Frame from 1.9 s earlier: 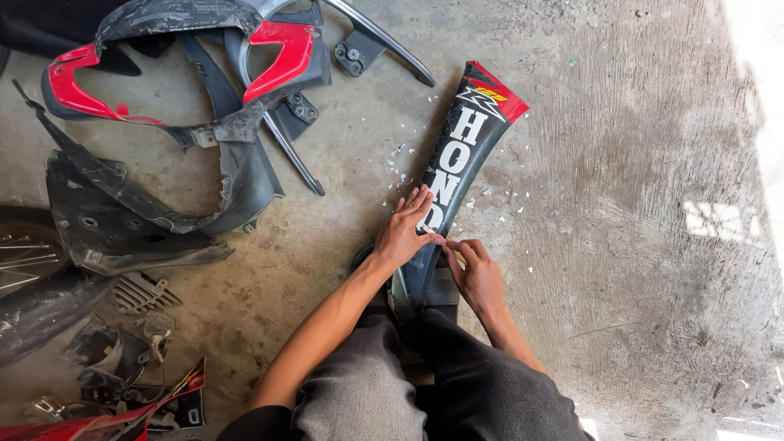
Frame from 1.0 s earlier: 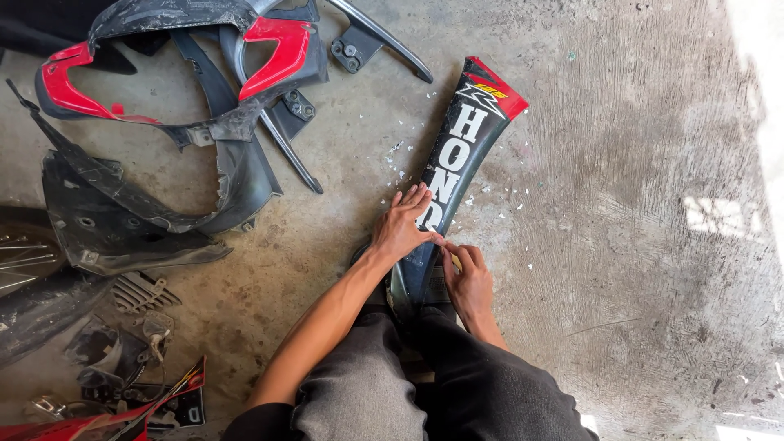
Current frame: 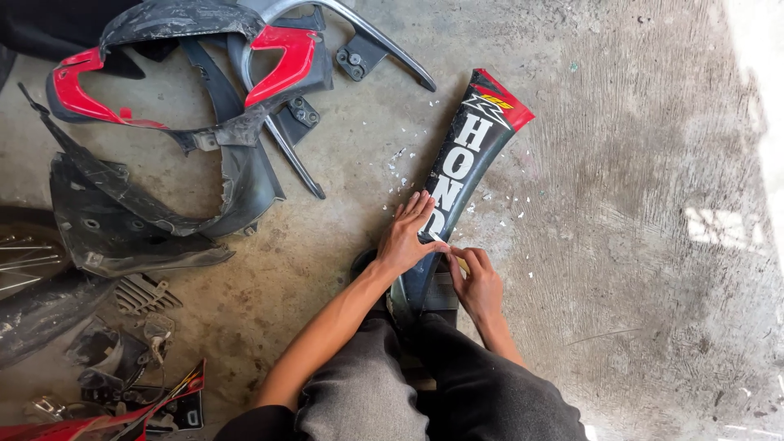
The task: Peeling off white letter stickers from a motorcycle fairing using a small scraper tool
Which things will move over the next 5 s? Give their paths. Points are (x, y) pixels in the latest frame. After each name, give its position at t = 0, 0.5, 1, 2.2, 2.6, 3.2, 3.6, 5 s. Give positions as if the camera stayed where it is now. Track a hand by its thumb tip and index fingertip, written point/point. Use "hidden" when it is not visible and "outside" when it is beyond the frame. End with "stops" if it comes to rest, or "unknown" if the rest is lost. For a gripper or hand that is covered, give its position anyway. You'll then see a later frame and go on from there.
small yellow-handled scraper knife: (457, 258) (451, 244) (460, 228) (474, 251) (474, 249) (465, 249) (455, 251) (451, 256)
left hand: (449, 249)/(433, 198) (445, 243)/(423, 187) (444, 236)/(423, 192) (421, 207)/(421, 209) (450, 235)/(411, 181) (440, 257)/(420, 203) (447, 259)/(435, 194) (443, 245)/(435, 194)
right hand: (450, 258)/(451, 254) (451, 249)/(452, 246) (461, 235)/(461, 234) (474, 252)/(475, 248) (475, 248)/(475, 245) (461, 253)/(466, 250) (455, 255)/(452, 247) (447, 257)/(446, 252)

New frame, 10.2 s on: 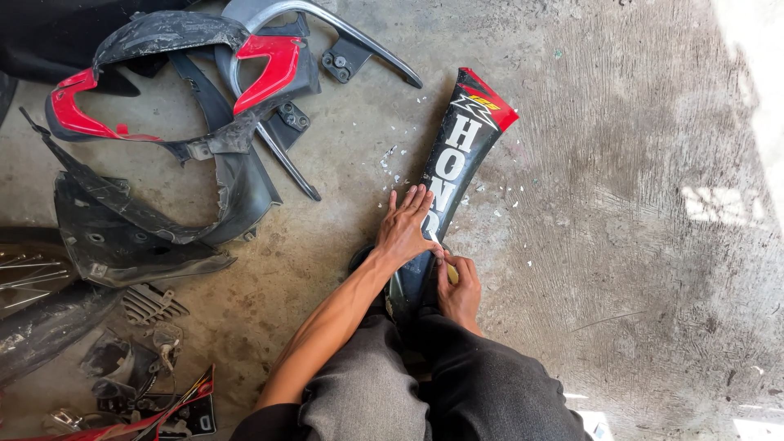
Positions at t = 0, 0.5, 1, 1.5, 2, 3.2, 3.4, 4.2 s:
small yellow-handled scraper knife: (447, 263) (453, 261) (454, 250) (451, 247) (451, 244) (466, 226) (474, 233) (450, 247)
left hand: (442, 255)/(430, 192) (447, 258)/(430, 192) (445, 249)/(431, 193) (445, 245)/(429, 194) (445, 243)/(429, 195) (447, 241)/(429, 196) (441, 231)/(429, 196) (439, 247)/(415, 194)
right hand: (440, 261)/(442, 264) (449, 263)/(450, 262) (451, 254)/(451, 251) (452, 252)/(455, 253) (453, 248)/(454, 250) (463, 229)/(464, 229) (470, 235)/(472, 232) (450, 249)/(449, 247)

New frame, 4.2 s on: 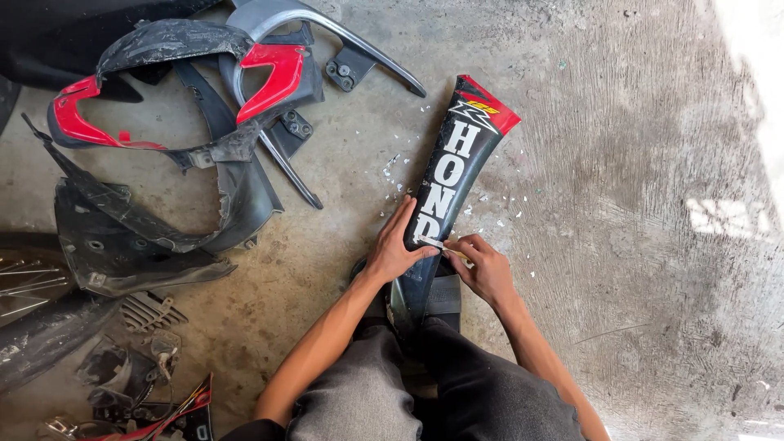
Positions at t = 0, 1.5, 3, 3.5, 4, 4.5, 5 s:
left hand: (438, 251)/(414, 199) (439, 243)/(413, 200) (438, 248)/(440, 197) stops

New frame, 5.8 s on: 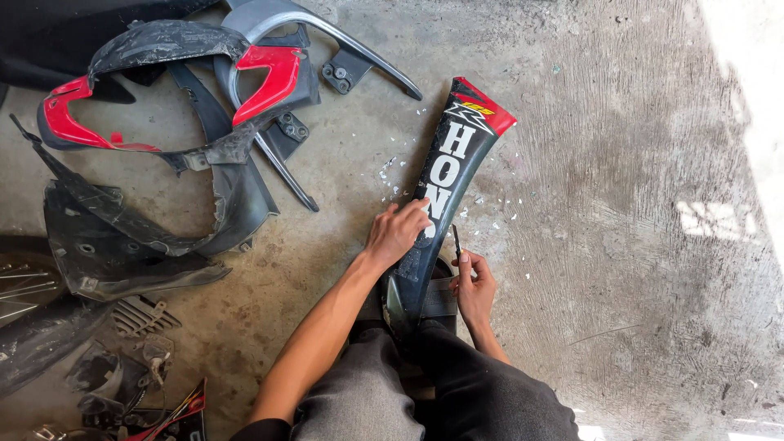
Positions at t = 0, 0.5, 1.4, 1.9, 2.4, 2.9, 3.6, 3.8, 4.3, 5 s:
small yellow-handled scraper knife: (458, 250) (448, 250) (452, 256) (449, 258) (450, 257) (450, 259) (445, 266) (446, 268) (446, 269) (446, 260)
left hand: (429, 222)/(420, 221) (389, 202)/(390, 184) (440, 247)/(432, 199) (436, 253)/(430, 200) (437, 249)/(431, 200) (438, 248)/(431, 199) (438, 249)/(432, 199) stops
right hand: (465, 256)/(459, 253) (447, 256)/(447, 250) (446, 257)/(446, 257) (444, 260)/(444, 258) (445, 257)/(446, 257) (441, 257)/(441, 255) (437, 260)/(440, 260) (437, 262)/(440, 263) (437, 262)/(442, 264) (445, 260)/(443, 262)

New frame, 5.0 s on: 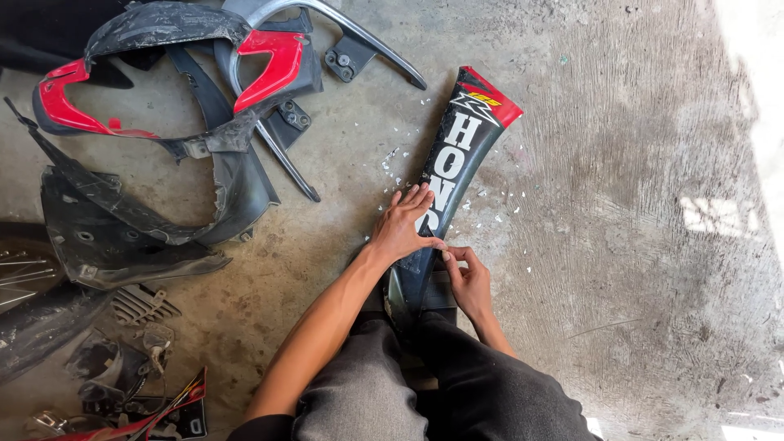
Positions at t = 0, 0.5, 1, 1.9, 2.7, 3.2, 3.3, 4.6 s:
small yellow-handled scraper knife: (447, 255) (450, 247) (457, 231) (458, 240) (455, 251) (452, 258) stops
right hand: (446, 255)/(444, 256) (448, 252)/(449, 246) (457, 237)/(457, 234) (455, 243)/(458, 244) (446, 248)/(449, 249) (443, 251)/(445, 250) stops

